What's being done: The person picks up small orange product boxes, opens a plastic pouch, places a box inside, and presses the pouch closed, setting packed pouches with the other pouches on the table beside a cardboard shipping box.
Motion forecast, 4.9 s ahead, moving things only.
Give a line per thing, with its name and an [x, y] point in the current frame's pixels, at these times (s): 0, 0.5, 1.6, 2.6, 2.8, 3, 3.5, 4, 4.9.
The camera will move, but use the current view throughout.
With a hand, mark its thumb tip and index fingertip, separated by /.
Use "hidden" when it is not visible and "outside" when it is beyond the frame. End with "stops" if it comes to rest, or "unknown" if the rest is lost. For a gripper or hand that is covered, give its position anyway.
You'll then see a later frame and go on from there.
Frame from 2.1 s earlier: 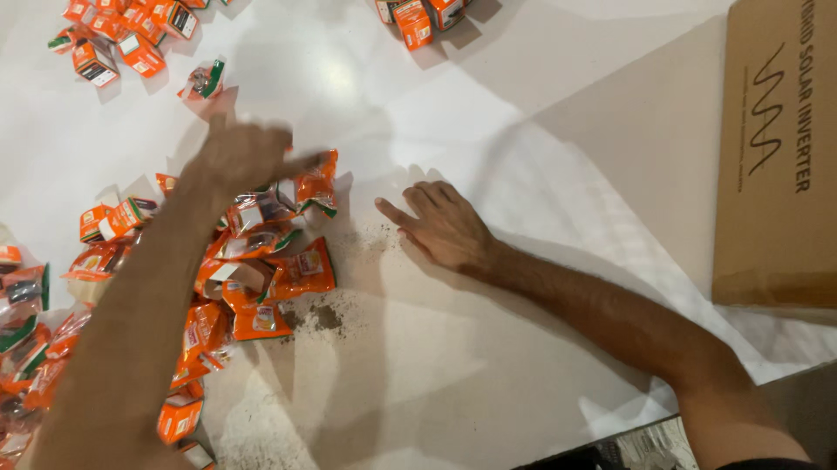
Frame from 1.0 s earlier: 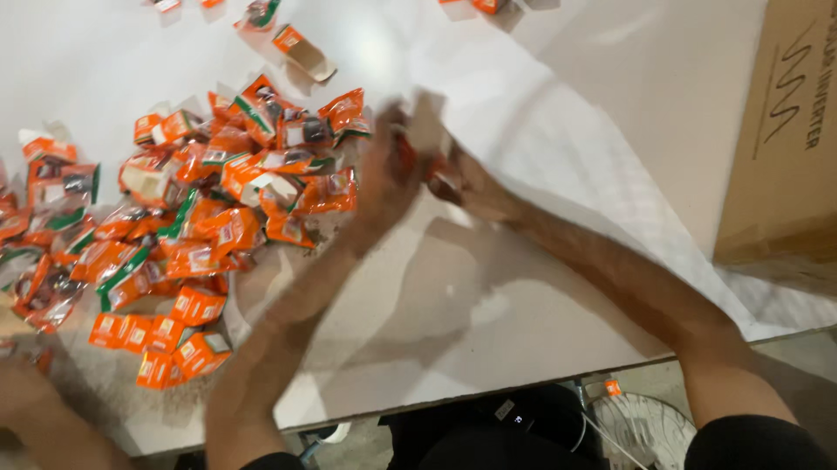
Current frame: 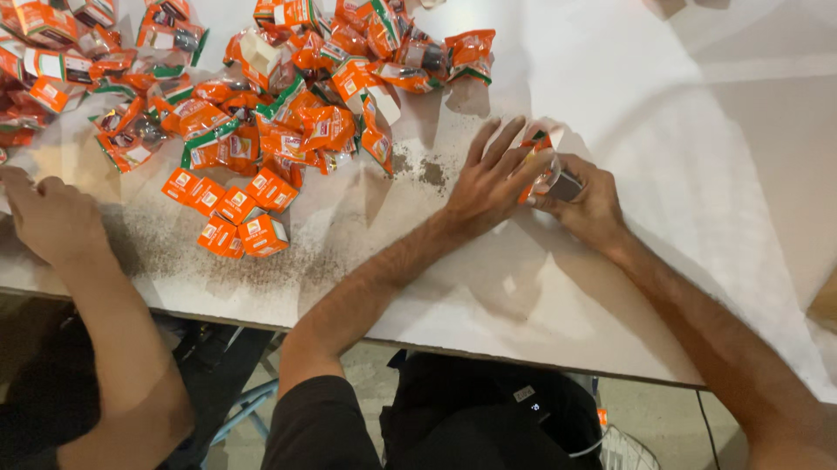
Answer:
small orange product box: [560, 181] [549, 185] [525, 180] [606, 122] [661, 76] stops
small orange product box: [362, 85] [362, 85] [362, 85] [362, 85] [363, 85] [391, 44] [512, 71] [550, 5] hidden
orange and green plastic pouch: [469, 55] [469, 55] [469, 55] [469, 55] [469, 55] [469, 55] [469, 46] [493, 96] hidden
left hand: [534, 184]/[544, 154] [532, 181]/[535, 171] [514, 164]/[517, 158] [377, 107]/[368, 56] [355, 81]/[347, 50] [393, 70]/[389, 63] [483, 81]/[485, 59] [489, 119]/[494, 104] [497, 136]/[503, 106]
right hand: [528, 199]/[538, 168] [522, 205]/[545, 155] [526, 198]/[537, 173] [576, 153]/[593, 128] [549, 168]/[575, 130] [514, 195]/[551, 137] [527, 178]/[555, 135] [537, 57]/outside outside

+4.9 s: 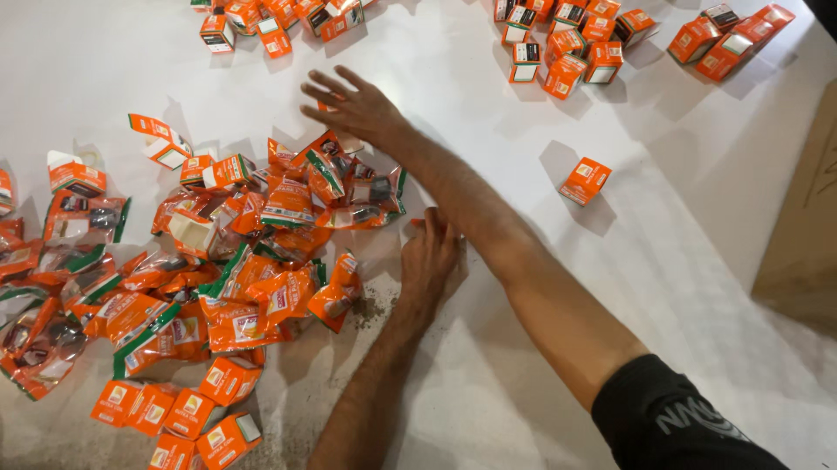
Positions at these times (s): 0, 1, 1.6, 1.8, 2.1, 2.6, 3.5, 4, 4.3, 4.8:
small orange product box: [340, 128] [525, 286] [527, 301] [515, 296] [497, 287] [488, 284] [495, 281] [580, 191] stops
small orange product box: [196, 232] [196, 232] [196, 232] [196, 232] [196, 232] [196, 232] [196, 232] [185, 218] [475, 281] [489, 284]
orange and green plastic pouch: hidden [507, 273] [491, 274] [486, 275] [481, 265] hidden hidden hidden hidden hidden
orange and green plastic pouch: hidden [339, 262] [339, 262] [339, 262] [339, 262] [339, 262] [339, 262] [339, 262] [339, 262] [402, 291]
left hand: [451, 235]/[450, 209] [482, 276]/[495, 263] [484, 275]/[481, 257] [470, 269]/[467, 258] [468, 254]/[465, 251] [472, 258]/[473, 250] [469, 294]/[476, 281] [200, 221]/[200, 211] [465, 298]/[454, 272] [403, 294]/[392, 268]
right hand: [345, 114]/[292, 98] [489, 279]/[484, 249] [481, 293]/[480, 245] [482, 293]/[480, 246] [489, 290]/[486, 246] [495, 289]/[485, 257] [486, 291]/[490, 269] [482, 268]/[491, 225] [476, 299]/[472, 247] [479, 299]/[476, 255]

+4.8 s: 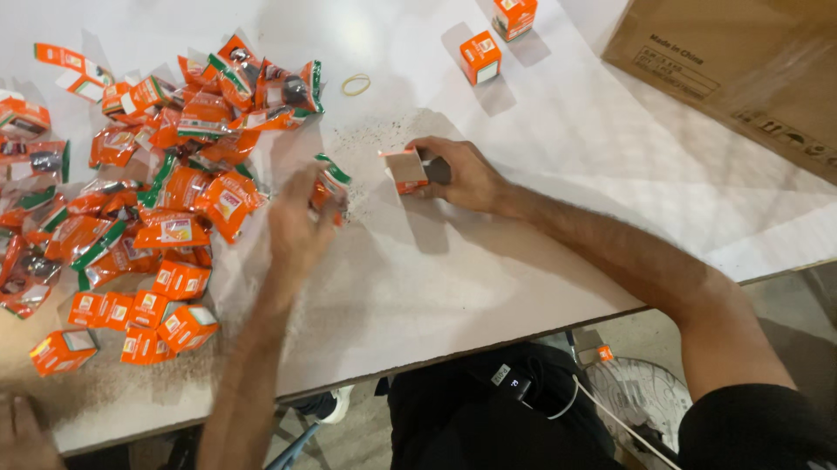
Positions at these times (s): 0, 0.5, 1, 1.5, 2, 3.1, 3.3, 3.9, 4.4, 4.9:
small orange product box: [412, 170] [426, 174] [415, 173] [402, 176] [413, 171] [457, 72] stops
orange and green plastic pouch: [327, 187] [407, 168] [411, 164] hidden hidden hidden hidden hidden hidden hidden
pile of orange plastic pouches: [183, 157] [183, 157] [183, 157] [183, 157] [183, 157] [203, 133] [211, 134] [226, 118] [243, 106] [266, 75]
left hand: [340, 196]/[322, 170] [406, 178]/[400, 158] [400, 160]/[396, 159] [401, 170]/[399, 161] [408, 183]/[405, 172] [293, 166]/[213, 139] [274, 149]/[196, 116] [141, 128]/[95, 137] [190, 177]/[148, 172] [300, 136]/[252, 109]
right hand: [415, 193]/[406, 149] [421, 197]/[408, 152] [425, 193]/[415, 148] [427, 193]/[402, 164] [419, 190]/[424, 149] [425, 154]/[417, 107] [432, 154]/[428, 104] [427, 157]/[415, 110] [421, 162]/[405, 121] [422, 159]/[411, 110]

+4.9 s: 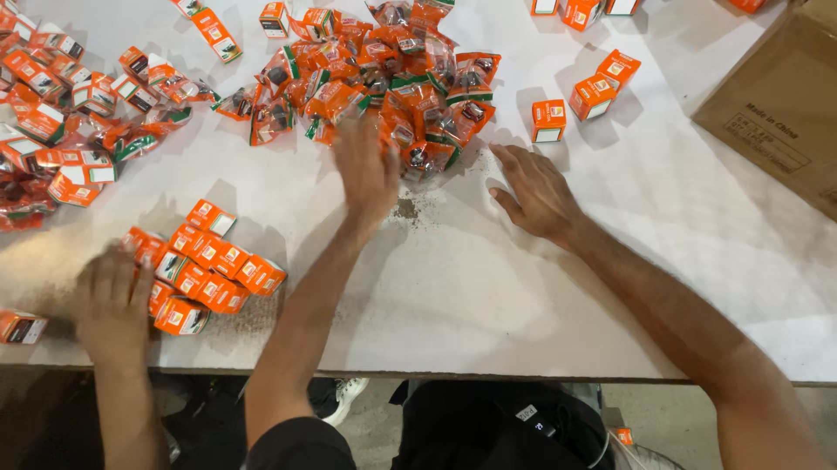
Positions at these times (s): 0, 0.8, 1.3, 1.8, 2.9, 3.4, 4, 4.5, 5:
small orange product box: hidden hidden [327, 167] [311, 171] [491, 187] [497, 198] [479, 198] [480, 202] [491, 200]
orange and green plastic pouch: hidden [432, 161] [432, 161] [432, 161] [435, 168] [487, 187] hidden hidden hidden
left hand: [388, 147]/[357, 115] [252, 245]/[233, 217] [365, 239]/[341, 202] [338, 172]/[289, 148] [433, 188]/[435, 166] [487, 200]/[490, 176] [474, 183]/[478, 174] [474, 200]/[478, 189] [483, 213]/[486, 196]
right hand: [494, 191]/[497, 145] [495, 189]/[494, 151] [495, 186]/[499, 145] [496, 185]/[500, 142] [486, 211]/[490, 178] [482, 223]/[491, 172] [488, 224]/[487, 183] [487, 228]/[485, 197] [490, 225]/[505, 192]

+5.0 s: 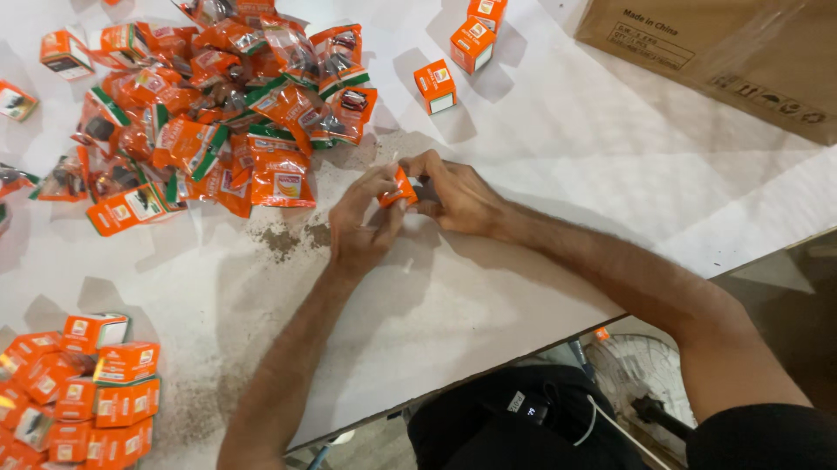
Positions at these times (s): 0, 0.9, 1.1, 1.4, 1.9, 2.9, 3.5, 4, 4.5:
small orange product box: [402, 188] [462, 98] stops
small orange product box: [131, 208] [138, 207] [353, 217] [394, 188] [406, 186] [394, 189] [408, 198] [413, 190] [439, 104]
orange and green plastic pouch: [281, 179] [281, 179] [281, 179] [272, 151] [353, 199] [387, 185] hidden hidden hidden
left hand: [399, 202]/[395, 184] [208, 198]/[142, 175] [359, 201]/[345, 180] [312, 156]/[275, 132] [373, 197]/[351, 190] [381, 181]/[386, 162] [399, 200]/[395, 176] [395, 196]/[395, 191] [383, 187]/[373, 161]
right hand: [411, 209]/[414, 170] [399, 210]/[377, 169] [396, 219]/[371, 176] [403, 203]/[398, 154] [405, 206]/[399, 166] [417, 200]/[392, 165] [404, 198]/[407, 153] [406, 192]/[398, 147] [439, 112]/[441, 63]

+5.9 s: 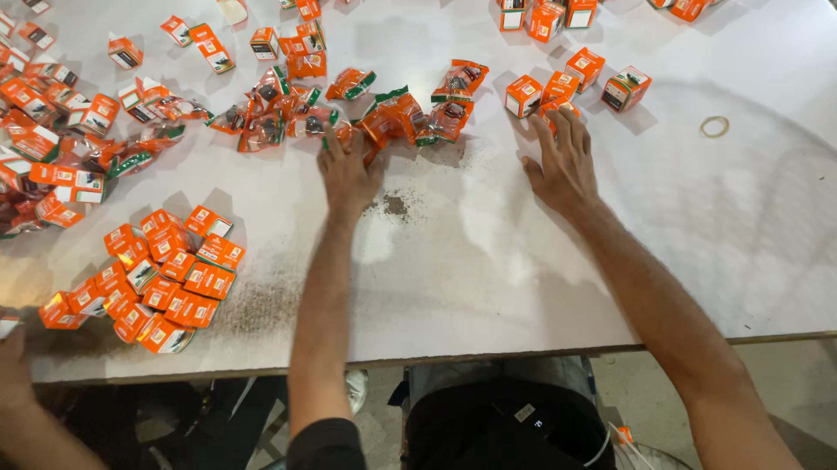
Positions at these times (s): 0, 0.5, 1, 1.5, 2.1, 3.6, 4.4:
small orange product box: hidden hidden hidden hidden [330, 161] [472, 202] [478, 208]
orange and green plastic pouch: [348, 138] [370, 145] [372, 147] [376, 148] [380, 153] [416, 187] [458, 199]
left hand: [363, 141]/[349, 122] [389, 169]/[373, 138] [387, 169]/[371, 139] [387, 176]/[375, 140] [348, 187]/[319, 168] [427, 205]/[424, 186] [461, 195]/[447, 168]
right hand: [526, 162]/[534, 118] [525, 164]/[536, 114] [524, 167]/[536, 115] [525, 167]/[536, 116] [485, 190]/[491, 150] [465, 224]/[476, 184] [465, 230]/[470, 187]

